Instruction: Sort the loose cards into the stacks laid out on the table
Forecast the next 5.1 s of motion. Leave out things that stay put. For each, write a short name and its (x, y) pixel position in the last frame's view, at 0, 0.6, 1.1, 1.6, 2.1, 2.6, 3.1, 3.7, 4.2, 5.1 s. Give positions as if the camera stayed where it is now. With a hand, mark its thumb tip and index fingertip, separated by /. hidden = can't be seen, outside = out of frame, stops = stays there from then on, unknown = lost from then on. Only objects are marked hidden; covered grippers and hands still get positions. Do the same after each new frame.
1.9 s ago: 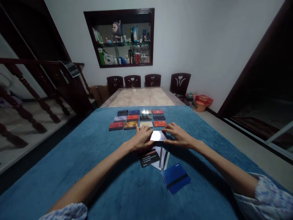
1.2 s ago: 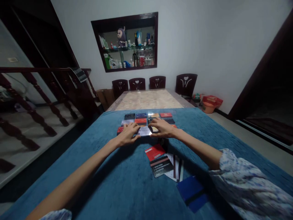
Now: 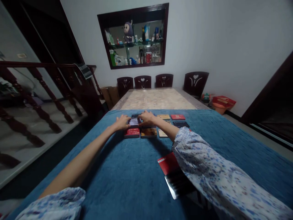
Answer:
red card: (169, 163) (169, 163) (169, 163) (169, 163) (169, 163) (169, 163) (169, 163) (170, 161) (170, 162) (168, 156)
left hand: (129, 125)/(132, 121) (130, 127)/(132, 126) (129, 127)/(132, 126) (128, 124)/(132, 120) (131, 123)/(132, 125) (140, 134)/(143, 136) (152, 149)/(155, 151) (166, 167)/(166, 164) (167, 169)/(167, 163) (160, 155)/(162, 156)
right hand: (138, 126)/(139, 122) (139, 128)/(140, 123) (141, 126)/(140, 123) (141, 127)/(140, 121) (145, 118)/(144, 121) (157, 130)/(157, 133) (171, 146)/(168, 147) (182, 162)/(171, 155) (180, 163)/(173, 161) (174, 151)/(172, 153)

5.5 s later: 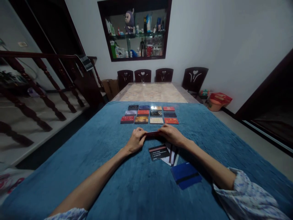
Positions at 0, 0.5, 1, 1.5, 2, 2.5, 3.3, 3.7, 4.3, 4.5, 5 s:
red card: (152, 134) (153, 133) (153, 130) (150, 134) (150, 137) (150, 134) (152, 133) (152, 133) (153, 134) (154, 134) (162, 129)
left hand: (145, 135)/(148, 135) (145, 135)/(148, 135) (146, 136)/(150, 134) (148, 135)/(149, 133) (147, 139)/(149, 138) (144, 136)/(148, 131) (146, 139)/(148, 129) (146, 139)/(148, 128) (148, 139)/(150, 129) (149, 139)/(152, 131) (157, 135)/(158, 127)
right hand: (160, 132)/(156, 133) (159, 134)/(158, 135) (159, 128)/(157, 128) (152, 134)/(149, 132) (153, 135)/(150, 136) (157, 133)/(154, 131) (160, 137)/(154, 128) (159, 138)/(155, 129) (159, 139)/(157, 130) (160, 139)/(158, 130) (167, 135)/(164, 127)

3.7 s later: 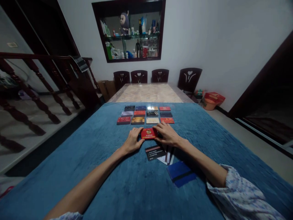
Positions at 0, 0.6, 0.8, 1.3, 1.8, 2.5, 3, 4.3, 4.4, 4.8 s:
red card: (148, 133) (150, 134) (151, 134) (158, 129) (162, 121) (166, 113) (166, 108) stops
left hand: (142, 139)/(144, 129) (144, 139)/(147, 130) (146, 140)/(148, 131) (154, 135)/(155, 128) (158, 127)/(158, 121) (161, 117)/(162, 114) (162, 112)/(162, 109) stops
right hand: (155, 138)/(151, 129) (156, 140)/(153, 130) (157, 140)/(154, 131) (163, 135)/(160, 127) (167, 126)/(165, 121) (170, 118)/(169, 113) (171, 113)/(169, 109) stops

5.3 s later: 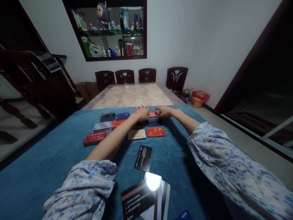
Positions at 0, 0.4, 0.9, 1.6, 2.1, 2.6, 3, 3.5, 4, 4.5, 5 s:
black card with white lettering: (143, 158) (143, 158) (143, 158) (143, 159) (143, 160) (140, 157) (139, 152) (140, 148) stops
left hand: (147, 117)/(148, 112) (145, 117)/(147, 115) (139, 131)/(142, 130) (137, 154)/(139, 156) (137, 156)/(141, 158) (141, 161)/(141, 156) (132, 156)/(139, 153) (131, 153)/(138, 144) stops
right hand: (158, 117)/(155, 110) (160, 115)/(157, 116) (156, 130)/(156, 132) (156, 155)/(138, 151) (156, 154)/(137, 152) (150, 153)/(141, 149) (147, 145)/(145, 145) (150, 141)/(145, 141) (151, 145)/(145, 141) (153, 150)/(144, 140) (153, 151)/(144, 140)

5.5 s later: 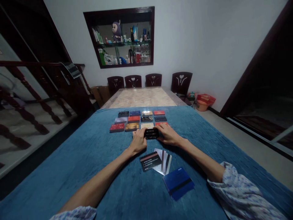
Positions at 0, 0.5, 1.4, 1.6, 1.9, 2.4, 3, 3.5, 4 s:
black card with white lettering: (152, 133) (152, 133) (134, 124) (130, 119) (125, 116) (122, 112) stops
left hand: (143, 139)/(148, 130) (147, 138)/(149, 128) (131, 128)/(134, 121) (127, 125)/(130, 118) (123, 121)/(125, 115) (119, 117)/(122, 113) (120, 117)/(122, 114) stops
right hand: (158, 137)/(153, 129) (159, 136)/(154, 127) (142, 128)/(140, 121) (138, 124)/(136, 118) (131, 121)/(131, 115) (129, 116)/(128, 112) stops

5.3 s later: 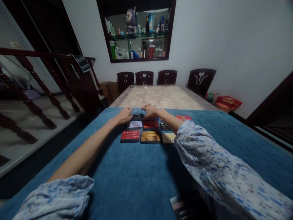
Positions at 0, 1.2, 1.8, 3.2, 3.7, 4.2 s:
blue cards with black stripe: outside outside outside outside (208, 187) (191, 162)
left hand: (132, 116)/(134, 110) (156, 140)/(158, 143) (185, 169)/(184, 169) outside (214, 212)/(211, 192) (195, 178)/(192, 168)
right hand: (144, 119)/(141, 111) (176, 136)/(175, 139) (197, 166)/(195, 167) outside outside/(214, 187) (207, 181)/(196, 163)

